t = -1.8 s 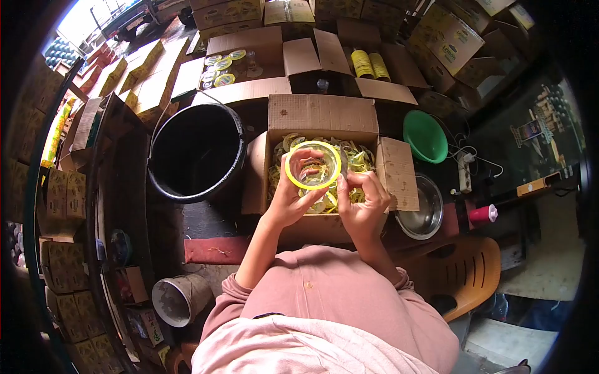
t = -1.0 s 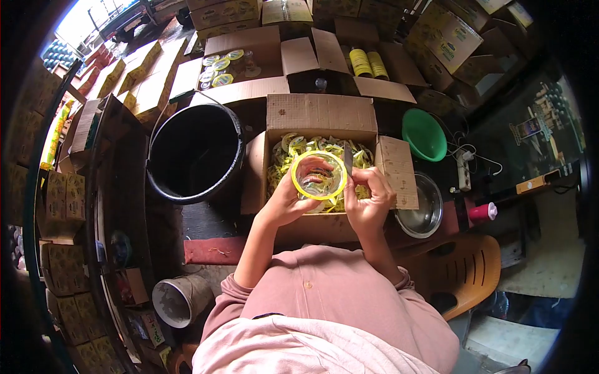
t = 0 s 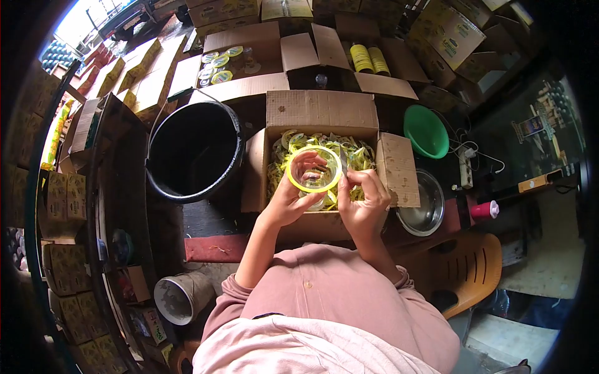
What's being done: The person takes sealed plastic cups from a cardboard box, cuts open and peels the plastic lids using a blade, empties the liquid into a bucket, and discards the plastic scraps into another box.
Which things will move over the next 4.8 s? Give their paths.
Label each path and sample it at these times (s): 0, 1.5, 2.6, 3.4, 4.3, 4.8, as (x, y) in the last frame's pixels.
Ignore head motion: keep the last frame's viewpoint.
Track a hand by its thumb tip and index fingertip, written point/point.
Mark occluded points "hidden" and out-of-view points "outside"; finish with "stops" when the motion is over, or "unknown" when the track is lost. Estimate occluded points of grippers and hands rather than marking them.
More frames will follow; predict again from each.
open clear plastic cup with yellow rim: (314, 172) (305, 180) (309, 151) (253, 113) (317, 74) (315, 82)
flat metal blade: (343, 164) (384, 183) (388, 187) stops
left hand: (326, 194)/(315, 153) (297, 174)/(304, 148) (301, 181)/(269, 140) (172, 163)/(165, 160) (175, 163)/(170, 160) (179, 160)/(173, 160)
right hand: (344, 178)/(349, 177) (384, 186)/(392, 174) (346, 155)/(344, 140) (282, 127)/(290, 105) (323, 72)/(327, 52) (307, 65)/(310, 59)

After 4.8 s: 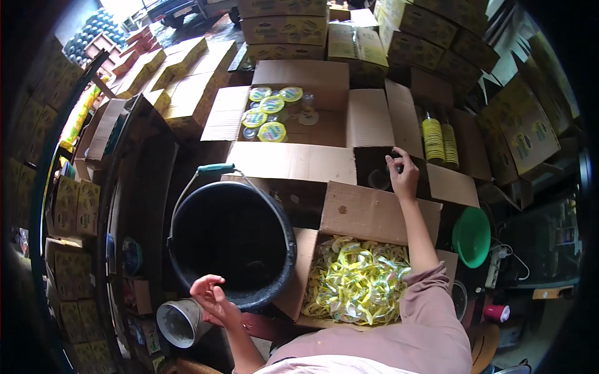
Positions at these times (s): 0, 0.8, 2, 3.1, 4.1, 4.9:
flat metal blade: (423, 313) (423, 313) (423, 313) (423, 313) (423, 314) (408, 290)
plastic cup with yellow lemon lid: (272, 133) (265, 131) (223, 303) (200, 287) (208, 286) (223, 288)
left hand: (215, 285)/(207, 279) (221, 288)/(214, 283) (240, 298)/(217, 276) (221, 280)/(197, 275) (225, 283)/(216, 272) (247, 295)/(233, 285)
right hand: (385, 159)/(391, 150) (258, 138)/(282, 111) (222, 326)/(194, 285) (236, 259)/(228, 251) (430, 319)/(431, 319) (404, 300)/(413, 292)

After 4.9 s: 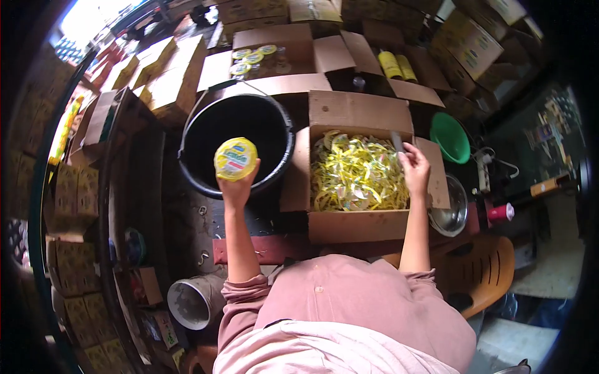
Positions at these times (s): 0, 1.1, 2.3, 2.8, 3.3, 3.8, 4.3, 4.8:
flat metal blade: (398, 144) (231, 154) (264, 162) (268, 144) (240, 156) (239, 156) (243, 157) (250, 156)
plastic cup with yellow lemon lid: (236, 160) (240, 159) (246, 158) (242, 155) (247, 158) stops
left hand: (258, 162)/(245, 156) (260, 164)/(242, 146) (265, 164)/(247, 147) (262, 161)/(242, 144) (266, 168)/(250, 145) stops
right hand: (398, 156)/(403, 148) (254, 165)/(241, 157) (290, 168)/(271, 162) (293, 148)/(276, 143) (266, 144)/(248, 150) (264, 146)/(244, 156) (268, 146)/(253, 154) (272, 145)/(259, 152)

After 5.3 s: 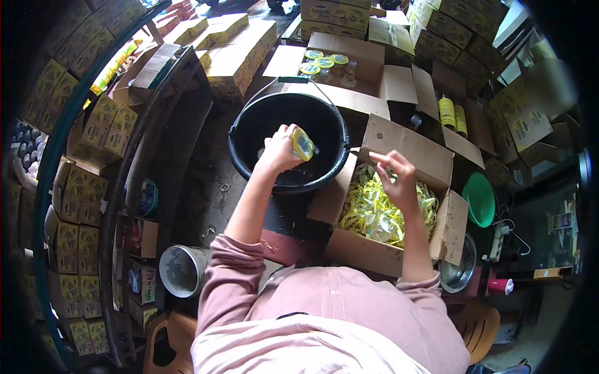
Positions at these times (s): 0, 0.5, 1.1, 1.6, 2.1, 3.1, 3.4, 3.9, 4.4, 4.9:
flat metal blade: (361, 151) (384, 187) (397, 200) (425, 232) (464, 255) (468, 247) (469, 241) (463, 241) stops
plastic cup with yellow lemon lid: (296, 145) (273, 145) (268, 109) (273, 155) (267, 164) (287, 127) (279, 139) (283, 145) (284, 169) (290, 139)
left hand: (303, 158)/(297, 132) (287, 154)/(291, 136) (281, 113)/(286, 97) (282, 169)/(277, 151) (282, 176)/(268, 153) (295, 144)/(283, 116) (286, 156)/(273, 130) (288, 167)/(276, 141) (293, 172)/(274, 157) (297, 156)/(279, 137)
right hand: (378, 168)/(372, 156) (393, 199)/(392, 187) (405, 212)/(406, 200) (431, 244)/(435, 235) (460, 264)/(467, 256) (465, 256)/(470, 250) (466, 250)/(471, 245) (461, 250)/(466, 244) stops

